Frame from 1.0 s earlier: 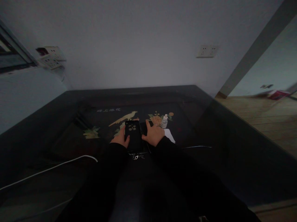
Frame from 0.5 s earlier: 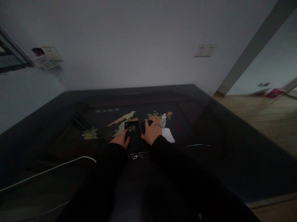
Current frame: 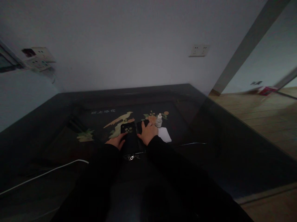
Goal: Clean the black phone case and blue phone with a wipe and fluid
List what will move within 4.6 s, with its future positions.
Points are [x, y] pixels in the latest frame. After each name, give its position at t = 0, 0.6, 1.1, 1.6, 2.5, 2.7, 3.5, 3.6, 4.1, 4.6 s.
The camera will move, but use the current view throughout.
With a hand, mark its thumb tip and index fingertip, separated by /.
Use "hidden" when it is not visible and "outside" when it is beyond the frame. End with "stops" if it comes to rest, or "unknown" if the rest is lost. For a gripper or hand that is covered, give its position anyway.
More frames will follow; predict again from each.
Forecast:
dark smartphone: [143, 135] [151, 134] stops
white bottle cap: [160, 116] [160, 116] [160, 116] [160, 116] [160, 114] [159, 115] [159, 116] [159, 115] [167, 115] [163, 121]
left hand: [124, 140]/[125, 134] [126, 139]/[125, 130] [145, 138]/[148, 141] [155, 126]/[155, 127] unknown
right hand: [137, 134]/[144, 122] [153, 134]/[152, 130] [177, 128]/[176, 130] [175, 122]/[174, 124] [158, 115]/[158, 111] [159, 115]/[158, 114] [160, 113]/[160, 114] [160, 112]/[160, 113] [167, 111]/[167, 111] [164, 119]/[166, 119]

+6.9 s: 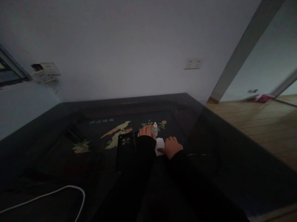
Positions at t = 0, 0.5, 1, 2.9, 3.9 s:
black phone case: [126, 150] [126, 150] [126, 150] [137, 154] hidden
white folded wipe: [160, 147] [163, 143] [156, 150] [163, 142] [147, 155]
left hand: [154, 134]/[151, 126] [157, 144]/[156, 135] [147, 148]/[145, 145] [130, 143]/[137, 147] unknown
right hand: [158, 149]/[164, 143] [165, 146]/[166, 142] [157, 151]/[160, 151] [162, 140]/[159, 140] [144, 154]/[143, 151]

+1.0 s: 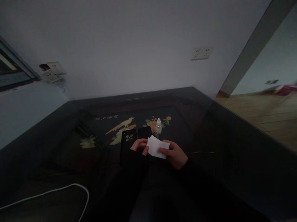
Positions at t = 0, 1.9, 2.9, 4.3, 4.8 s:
black phone case: [128, 146] [139, 150] hidden [146, 163] [146, 165]
white folded wipe: [157, 147] [164, 138] [146, 152] [146, 157] [147, 157]
left hand: [148, 146]/[146, 142] [131, 140]/[139, 144] unknown
right hand: [158, 149]/[161, 148] [163, 137]/[161, 137] [145, 152]/[144, 149] [143, 157]/[144, 156] [144, 157]/[145, 157]

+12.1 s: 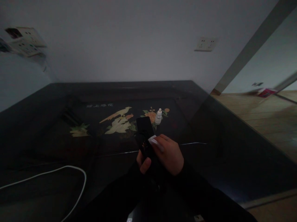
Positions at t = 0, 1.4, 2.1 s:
black phone case: [149, 160] hidden [154, 166]
white folded wipe: [154, 141] [155, 133] [158, 133]
right hand: [154, 144]/[151, 145] [158, 134]/[153, 134] [161, 134]/[156, 133]

